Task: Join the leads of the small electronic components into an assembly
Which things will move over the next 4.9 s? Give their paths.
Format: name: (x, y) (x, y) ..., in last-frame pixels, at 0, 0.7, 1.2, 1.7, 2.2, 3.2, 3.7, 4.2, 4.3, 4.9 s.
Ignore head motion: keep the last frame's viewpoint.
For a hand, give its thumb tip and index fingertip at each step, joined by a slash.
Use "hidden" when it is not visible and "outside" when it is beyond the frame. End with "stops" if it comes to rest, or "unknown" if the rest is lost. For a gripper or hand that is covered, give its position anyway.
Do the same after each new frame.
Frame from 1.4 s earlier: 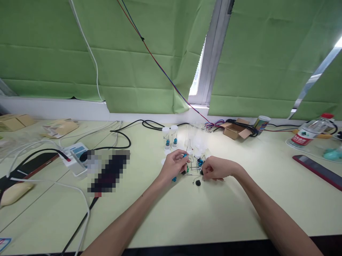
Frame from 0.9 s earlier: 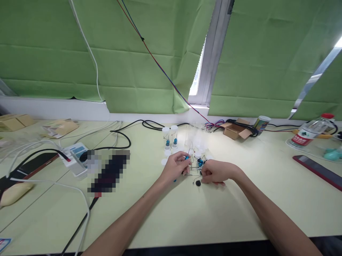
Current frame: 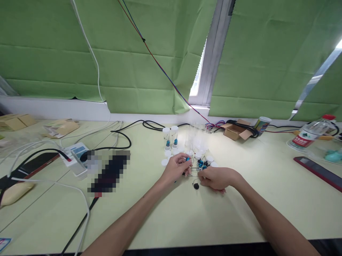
small blue component with wire leads: (188, 159) (186, 158) (186, 160) (186, 160) (186, 161) (190, 165) (190, 168) (191, 168) (191, 168) (186, 162)
left hand: (194, 160)/(192, 160) (192, 158)/(189, 159) (189, 153)/(189, 159) (187, 153)/(188, 159) (187, 153)/(188, 160) (193, 157)/(192, 164) (194, 159)/(194, 167) (194, 160)/(194, 167) (194, 160)/(194, 166) (188, 154)/(188, 160)
right hand: (205, 184)/(207, 185) (202, 182)/(206, 189) (202, 181)/(204, 187) (201, 180)/(204, 186) (205, 183)/(200, 184) (195, 159)/(198, 165) (194, 162)/(196, 168) (195, 163)/(196, 169) (195, 163)/(196, 168) (195, 161)/(195, 165)

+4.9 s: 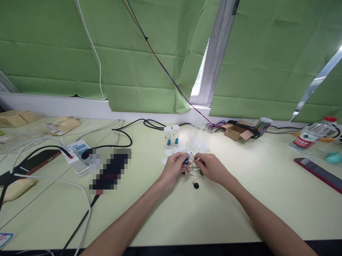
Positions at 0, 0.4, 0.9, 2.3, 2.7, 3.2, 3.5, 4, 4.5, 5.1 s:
tiny component with thin wire leads: hidden hidden hidden hidden (191, 160) (194, 155) (196, 151) (195, 153) (192, 154) (191, 155)
right hand: (196, 160)/(196, 164) (196, 173)/(195, 176) (198, 174)/(198, 179) (194, 171)/(194, 173) (194, 164)/(193, 169) (196, 156)/(195, 151) (196, 155)/(199, 143) (197, 154)/(197, 150) (195, 156)/(192, 156) (194, 157)/(191, 158)

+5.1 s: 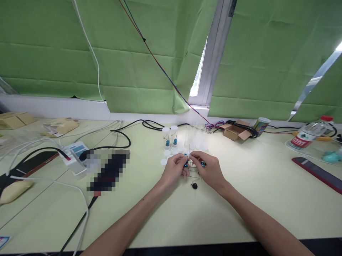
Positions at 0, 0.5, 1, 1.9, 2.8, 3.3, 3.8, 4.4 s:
right hand: (193, 157)/(190, 158) (193, 159)/(189, 159) (193, 159)/(188, 159) (194, 158)/(188, 158) (192, 158)/(191, 156) (192, 157)/(191, 159) (192, 158)/(192, 163) (191, 159)/(194, 166)

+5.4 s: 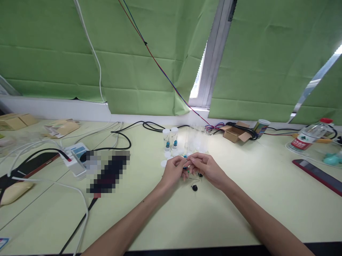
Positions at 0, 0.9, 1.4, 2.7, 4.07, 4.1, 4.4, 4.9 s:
right hand: (192, 158)/(188, 161) (190, 161)/(191, 163) (191, 159)/(194, 166) (190, 160)/(190, 163) (192, 158)/(188, 162) (192, 158)/(187, 161) (192, 159)/(187, 163) (190, 162)/(191, 163)

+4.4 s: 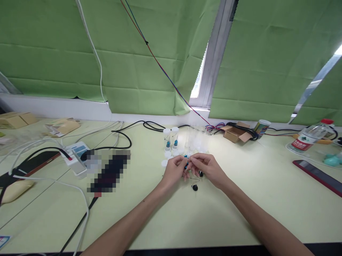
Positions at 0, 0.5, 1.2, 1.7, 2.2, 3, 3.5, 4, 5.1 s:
small blue component with wire leads: (186, 166) (187, 167) (188, 168) (188, 167) (188, 167) (186, 166) (187, 163) (185, 159) (188, 163)
left hand: (191, 158)/(189, 166) (191, 158)/(190, 165) (191, 159)/(190, 167) (192, 159)/(190, 167) (193, 158)/(191, 166) (190, 156)/(188, 164) (190, 156)/(189, 160) (192, 158)/(191, 160) (190, 156)/(191, 162)
right hand: (193, 158)/(187, 163) (190, 162)/(191, 163) (193, 156)/(194, 167) (193, 158)/(189, 158) (192, 160)/(191, 160) (193, 158)/(196, 165) (196, 155)/(196, 159) (197, 154)/(196, 159) (196, 155)/(194, 156)

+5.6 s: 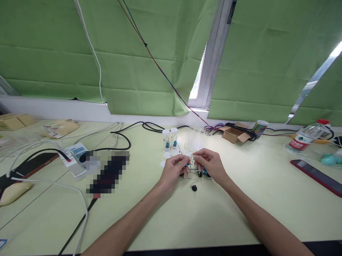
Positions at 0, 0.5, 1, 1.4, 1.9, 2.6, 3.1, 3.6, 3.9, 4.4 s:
right hand: (194, 156)/(193, 157) (195, 154)/(196, 161) (196, 152)/(197, 160) (196, 152)/(196, 159) (197, 150)/(196, 157) (197, 151)/(196, 158) (196, 153)/(195, 154) (194, 156)/(192, 154) stops

